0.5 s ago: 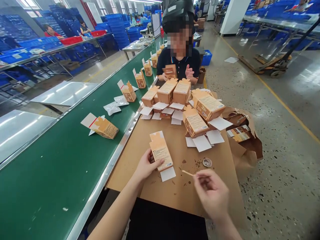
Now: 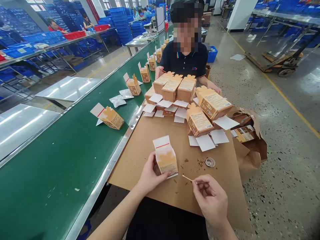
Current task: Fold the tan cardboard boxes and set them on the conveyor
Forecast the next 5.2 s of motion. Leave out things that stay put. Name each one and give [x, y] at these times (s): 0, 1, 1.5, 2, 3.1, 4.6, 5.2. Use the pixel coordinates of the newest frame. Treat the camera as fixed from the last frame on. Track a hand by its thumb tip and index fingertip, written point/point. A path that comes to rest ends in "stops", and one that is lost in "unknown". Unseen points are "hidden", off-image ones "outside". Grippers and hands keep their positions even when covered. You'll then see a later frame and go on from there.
cotton swab: [188, 179] hidden hidden [222, 171] [170, 177] [215, 178] [213, 165]
tan cardboard box: [166, 159] [78, 151] [112, 95] stops
tan cardboard box: [163, 83] [163, 83] [163, 83] [135, 83] [156, 153] [87, 132] [87, 132]
tan cardboard box: [150, 95] hidden hidden [143, 89] [157, 124] [157, 124] [159, 148]
left hand: [171, 172]/[163, 155] [94, 156]/[70, 161] [163, 71]/[158, 75] [141, 83]/[136, 89] [161, 159]/[157, 148] [112, 142]/[101, 139] [159, 151]/[157, 142]

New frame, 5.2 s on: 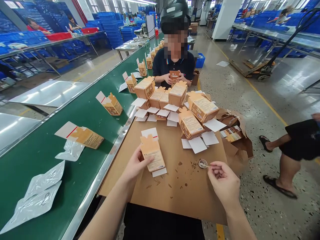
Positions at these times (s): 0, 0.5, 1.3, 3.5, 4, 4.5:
cotton swab: [206, 166] [171, 174] [183, 178] hidden [207, 166] [206, 165]
tan cardboard box: [153, 153] [156, 154] [137, 159] [89, 142] stops
tan cardboard box: [145, 87] [145, 87] [145, 87] [108, 101] [153, 158] [157, 156]
left hand: [153, 156]/[151, 146] [159, 159]/[155, 150] [147, 167]/[139, 154] [100, 118]/[118, 112] [154, 163]/[152, 154] [161, 159]/[156, 149]
right hand: [207, 165]/[210, 167] [169, 173]/[169, 176] [189, 181]/[191, 181] unknown

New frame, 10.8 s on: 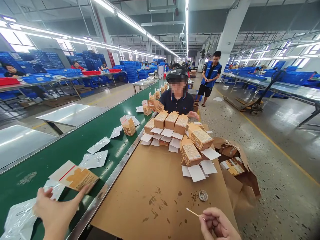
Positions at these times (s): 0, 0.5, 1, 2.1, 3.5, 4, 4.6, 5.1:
cotton swab: hidden hidden hidden [170, 216] hidden hidden [210, 202] [190, 208]
tan cardboard box: [150, 125] [151, 117] [132, 124] [155, 186] [64, 184] stops
tan cardboard box: hidden hidden hidden hidden [153, 117] [153, 117] [122, 142] [153, 182]

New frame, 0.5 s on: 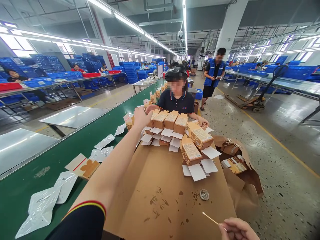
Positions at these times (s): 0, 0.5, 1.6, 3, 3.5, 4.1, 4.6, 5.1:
cotton swab: hidden hidden [171, 215] hidden hidden [211, 201] [191, 207] [172, 212]
tan cardboard box: [151, 117] [132, 125] [156, 186] [65, 185] stops
tan cardboard box: hidden hidden hidden [153, 117] [153, 117] [122, 143] [154, 182] [155, 185]
left hand: [150, 115]/[147, 112] [139, 132]/[136, 131] [165, 202]/[157, 185] [66, 209]/[27, 225] unknown

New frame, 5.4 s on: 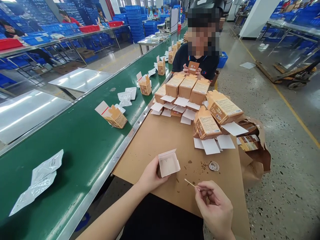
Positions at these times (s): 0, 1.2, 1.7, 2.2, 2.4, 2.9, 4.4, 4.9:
cotton swab: [191, 184] hidden hidden [221, 173] [216, 168] [175, 175] hidden hidden
tan cardboard box: [169, 163] [87, 123] stops
tan cardboard box: hidden hidden [164, 83] [137, 104] [147, 150] [162, 149] [92, 146] [97, 131]
left hand: [170, 175]/[169, 159] [170, 84]/[165, 79] [165, 84]/[160, 81] [140, 113]/[140, 109] [146, 155]/[147, 148] [165, 153]/[161, 147] [110, 150]/[91, 147] [149, 89]/[146, 88]

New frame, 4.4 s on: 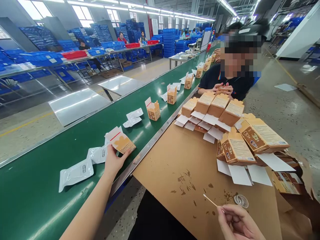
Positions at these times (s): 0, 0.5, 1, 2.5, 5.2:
cotton swab: hidden hidden [262, 226] [205, 193] [254, 215]
tan cardboard box: [123, 143] [138, 134] stops
tan cardboard box: [204, 104] [204, 104] [198, 107] [194, 165] [139, 131]
tan cardboard box: hidden hidden hidden [196, 100] [175, 129]
left hand: [133, 150]/[119, 143] [181, 102]/[177, 100] [195, 116]/[188, 107] [199, 178]/[189, 161] [170, 136]/[167, 128]

